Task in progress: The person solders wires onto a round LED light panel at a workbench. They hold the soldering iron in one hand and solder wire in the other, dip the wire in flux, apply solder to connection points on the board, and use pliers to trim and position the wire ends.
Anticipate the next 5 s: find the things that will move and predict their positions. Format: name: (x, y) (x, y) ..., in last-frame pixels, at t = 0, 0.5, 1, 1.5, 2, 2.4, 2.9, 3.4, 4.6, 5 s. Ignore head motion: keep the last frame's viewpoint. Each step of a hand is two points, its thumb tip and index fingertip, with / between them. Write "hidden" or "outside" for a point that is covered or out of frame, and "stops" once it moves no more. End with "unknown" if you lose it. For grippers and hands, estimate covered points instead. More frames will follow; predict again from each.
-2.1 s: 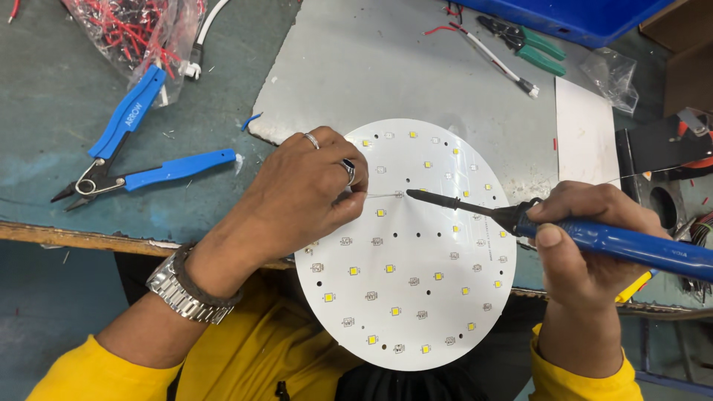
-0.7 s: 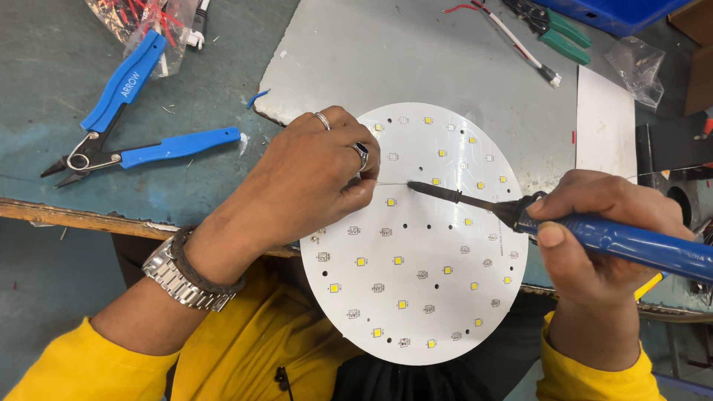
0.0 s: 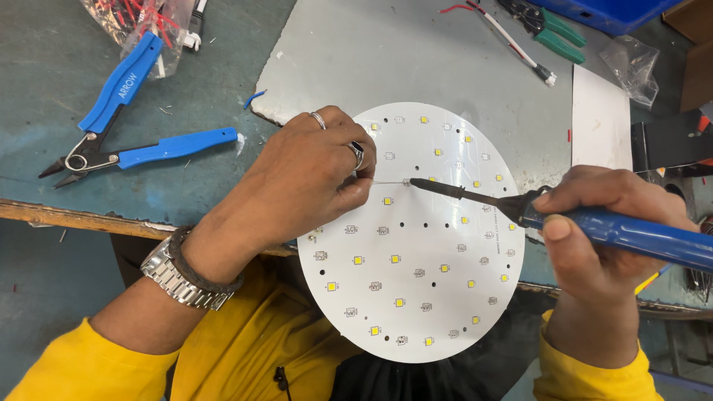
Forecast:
blue soldering iron: (566, 218) (556, 192) (561, 193) (556, 206) (560, 213) (562, 210) (555, 213) stops
right hand: (547, 215)/(560, 202) (561, 188)/(554, 183) (565, 184)/(563, 179) (544, 200)/(552, 192) (544, 205)/(559, 201) (549, 205)/(561, 197) (538, 210)/(553, 202) (536, 215)/(555, 205) (532, 219)/(547, 198) (534, 220)/(549, 199)

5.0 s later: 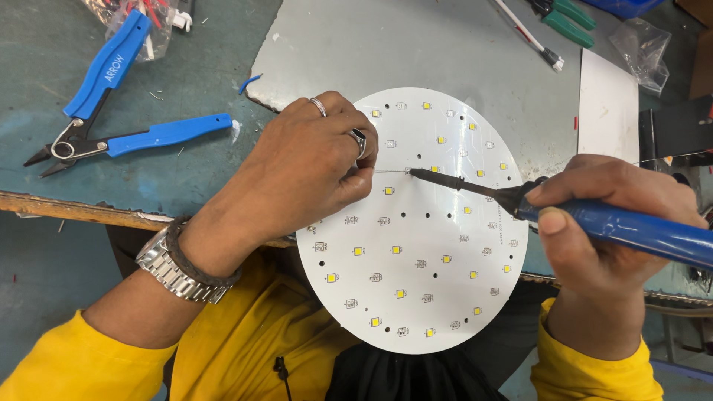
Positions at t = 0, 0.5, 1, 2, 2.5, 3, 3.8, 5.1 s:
blue soldering iron: (561, 211) (564, 207) (557, 204) (673, 210) outside hidden hidden hidden
short piece of solder wire: (388, 172) (388, 172) (388, 172) (380, 175) (337, 169) (329, 157) (276, 131) (225, 125)
left hand: (366, 171)/(358, 164) (366, 171)/(359, 165) (366, 171)/(359, 166) (351, 177)/(347, 169) (310, 172)/(304, 164) (295, 153)/(295, 149) (242, 126)/(232, 129) (188, 130)/(175, 127)
right hand: (539, 213)/(554, 191) (546, 206)/(563, 186) (538, 205)/(583, 191) outside/(693, 219) outside outside (381, 221)/(393, 188) (383, 249)/(388, 227)

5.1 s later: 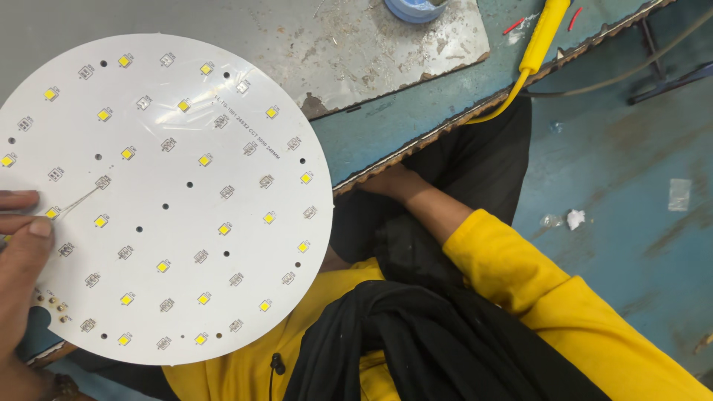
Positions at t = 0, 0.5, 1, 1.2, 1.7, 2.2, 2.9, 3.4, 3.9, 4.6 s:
short piece of solder wire: (76, 203) (118, 185) (143, 157) (146, 143) (140, 143) (133, 144) (131, 155) (131, 155) (70, 186) (102, 169)
left hand: (41, 237)/(39, 239) (89, 209)/(74, 209) (123, 177)/(112, 173) (132, 161)/(126, 161) (134, 141)/(132, 134) (112, 160)/(118, 160) (114, 170)/(109, 170) (115, 172)/(111, 169) (64, 181)/(27, 163) outside/(79, 162)
right hand: (339, 174)/(331, 150) (399, 56)/(378, 45) outside outside outside unknown

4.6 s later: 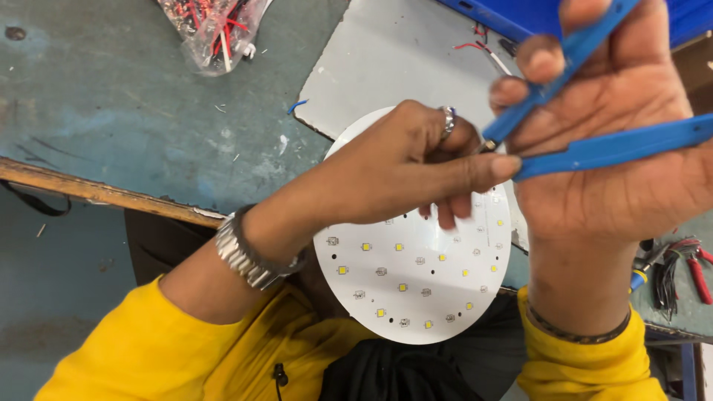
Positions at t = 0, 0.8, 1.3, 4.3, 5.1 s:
blue-handled cutting pliers: (546, 131) (477, 159) (470, 160) (527, 125) (527, 125)
short piece of solder wire: (399, 179) (404, 181) (403, 181) (386, 140) (409, 148)
left hand: (497, 178)/(460, 191) (376, 185)/(374, 186) (377, 185)/(374, 186) (361, 150)/(355, 144) (383, 161)/(375, 156)
right hand: outside/(596, 76) (621, 160)/(525, 122) (605, 159)/(518, 132) unknown

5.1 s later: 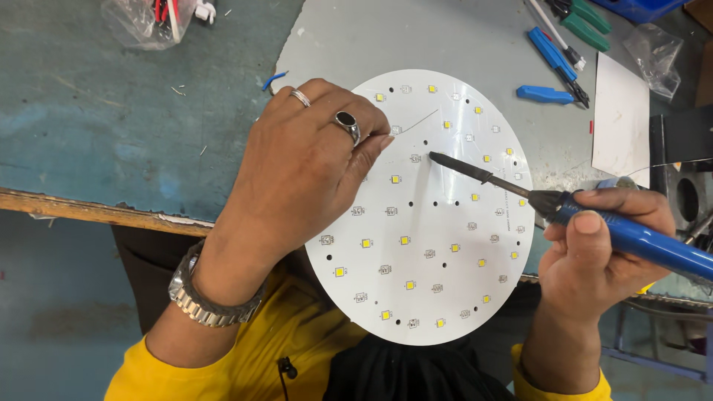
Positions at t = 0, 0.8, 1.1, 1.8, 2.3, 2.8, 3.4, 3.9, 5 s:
blue soldering iron: (574, 212) (588, 202) (662, 242) (621, 323) (603, 355) (599, 353) (597, 353) (598, 353) (581, 250)
short piece of solder wire: (416, 124) (407, 115) (384, 110) hidden hidden hidden (598, 210) (568, 197) (374, 158)
left hand: (385, 141)/(375, 135) (376, 133)/(369, 130) (359, 126)/(351, 121) (535, 180)/(530, 173) (571, 189)/(556, 186) (563, 194)/(548, 188) (588, 204)/(573, 195) (558, 196)/(545, 189) (343, 165)/(338, 157)
right hand: (589, 215)/(599, 206) (614, 207)/(615, 198) (683, 275)/(640, 278) (624, 361)/(592, 357) (608, 390)/(570, 375) (606, 390)/(563, 372) (605, 389)/(563, 370) (607, 388)/(569, 372) (614, 295)/(596, 262)

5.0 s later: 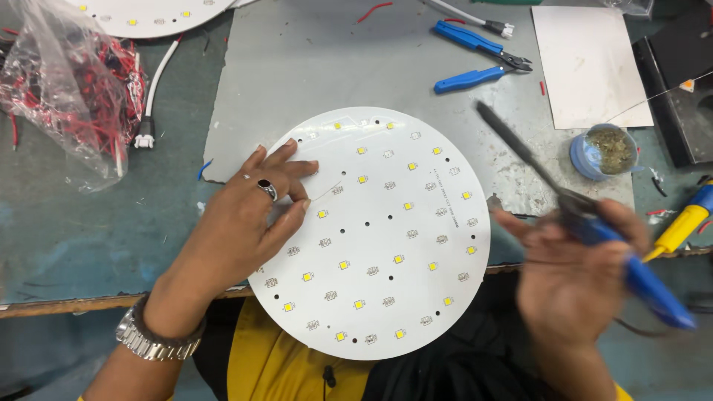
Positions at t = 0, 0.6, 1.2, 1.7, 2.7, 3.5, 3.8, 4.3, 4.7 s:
blue soldering iron: (583, 217) (708, 227) (702, 223) (658, 190) (623, 185) (632, 181) (675, 172) (653, 164) (691, 156)
short piece of solder wire: (326, 192) (454, 181) (443, 180) (447, 181) (448, 180) (450, 180) (447, 182) stops
left hand: (300, 206)/(293, 202) (436, 190)/(430, 183) (423, 186)/(417, 179) (431, 185)/(419, 181) (429, 181)/(417, 176) (429, 180)/(423, 174) (430, 185)/(418, 178) stops
right hand: (630, 260)/(607, 226) outside outside (682, 191)/(678, 187) (622, 188)/(641, 180) (631, 186)/(647, 181) (691, 167)/(689, 168) (671, 158)/(673, 156) outside

